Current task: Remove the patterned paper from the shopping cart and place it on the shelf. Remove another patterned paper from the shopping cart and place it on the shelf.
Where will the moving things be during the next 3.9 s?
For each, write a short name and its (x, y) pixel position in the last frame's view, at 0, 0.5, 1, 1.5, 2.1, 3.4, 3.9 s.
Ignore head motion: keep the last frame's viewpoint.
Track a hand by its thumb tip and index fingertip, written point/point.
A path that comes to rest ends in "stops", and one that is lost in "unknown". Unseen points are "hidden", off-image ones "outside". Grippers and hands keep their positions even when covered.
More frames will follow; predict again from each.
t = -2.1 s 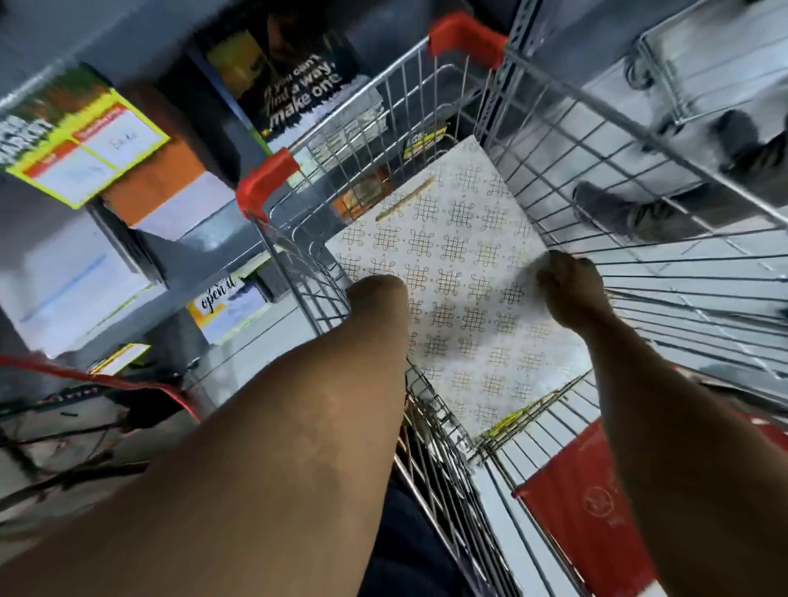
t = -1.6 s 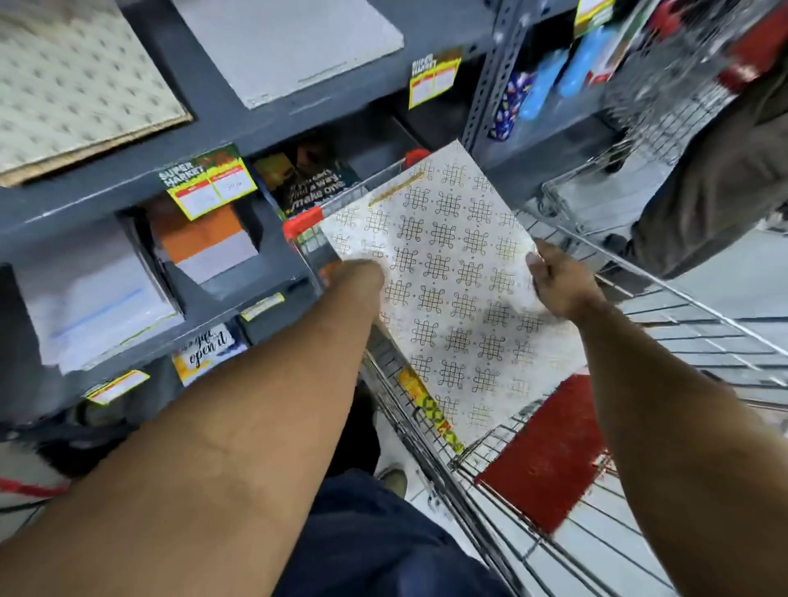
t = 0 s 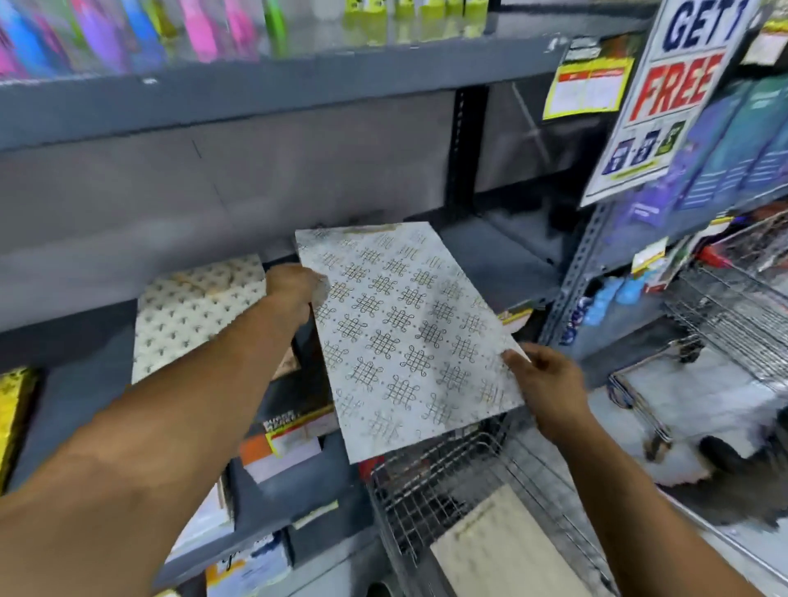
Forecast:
white gift bag with gold knot pattern: (400, 332) (377, 282) (372, 275) (385, 308) stops
cream gift bag with gold motifs: (507, 554) (507, 554) (507, 554) (507, 554) outside (547, 408) (454, 392)
right hand: (506, 352)/(501, 355) (458, 276)/(465, 290) (466, 270)/(465, 271) (556, 455)/(563, 427) outside outside outside/(502, 565)

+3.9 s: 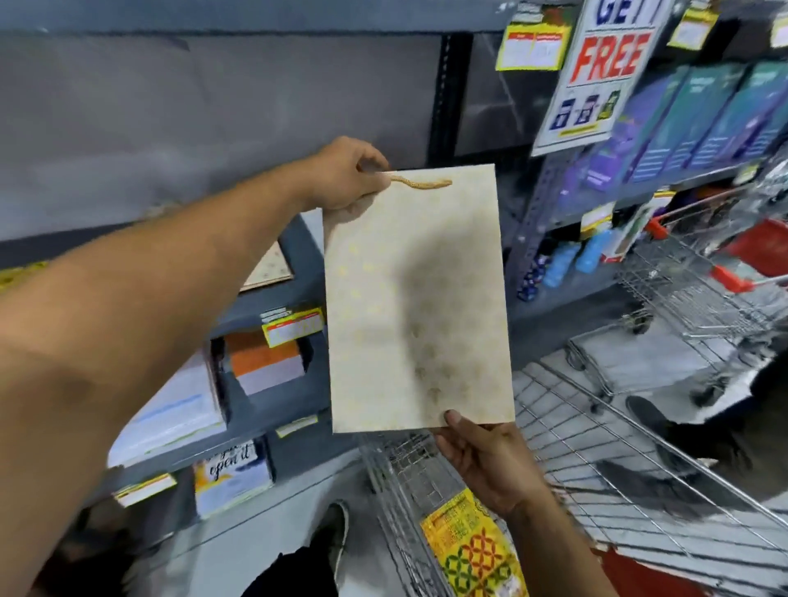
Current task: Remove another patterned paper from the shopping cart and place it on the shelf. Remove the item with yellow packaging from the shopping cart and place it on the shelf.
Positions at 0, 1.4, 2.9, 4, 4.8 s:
cream gift bag with gold motifs: (419, 299) (221, 245) hidden hidden (201, 237)
yellow bag with red and green pattern: (474, 551) hidden (477, 539) (485, 469) (447, 403)
left hand: (390, 178)/(388, 171) (151, 236)/(165, 240) (448, 504)/(441, 502) (454, 434)/(461, 430) (410, 353)/(421, 352)
right hand: (451, 421)/(441, 401) (265, 276)/(292, 262) (503, 563)/(502, 582) (506, 531)/(516, 526) (501, 445)/(533, 413)

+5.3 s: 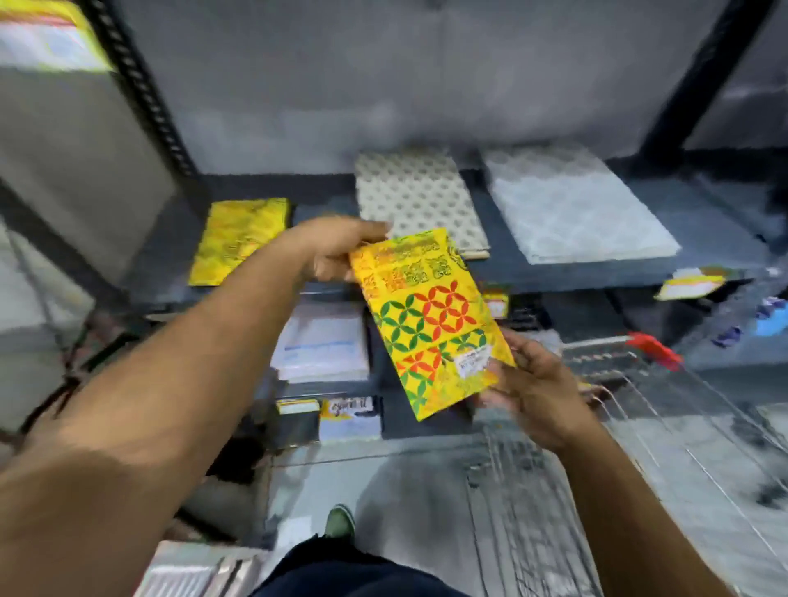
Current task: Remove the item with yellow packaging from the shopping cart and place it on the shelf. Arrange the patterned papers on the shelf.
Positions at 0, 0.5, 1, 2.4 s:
yellow bag with red and green pattern: (431, 320) (215, 216) (242, 230) (245, 229)
left hand: (393, 226)/(393, 241) (193, 251)/(206, 234) (215, 249)/(224, 254) (395, 229)/(391, 233)
right hand: (486, 362)/(487, 334) (284, 267)/(279, 250) (292, 260)/(293, 268) (469, 223)/(461, 234)

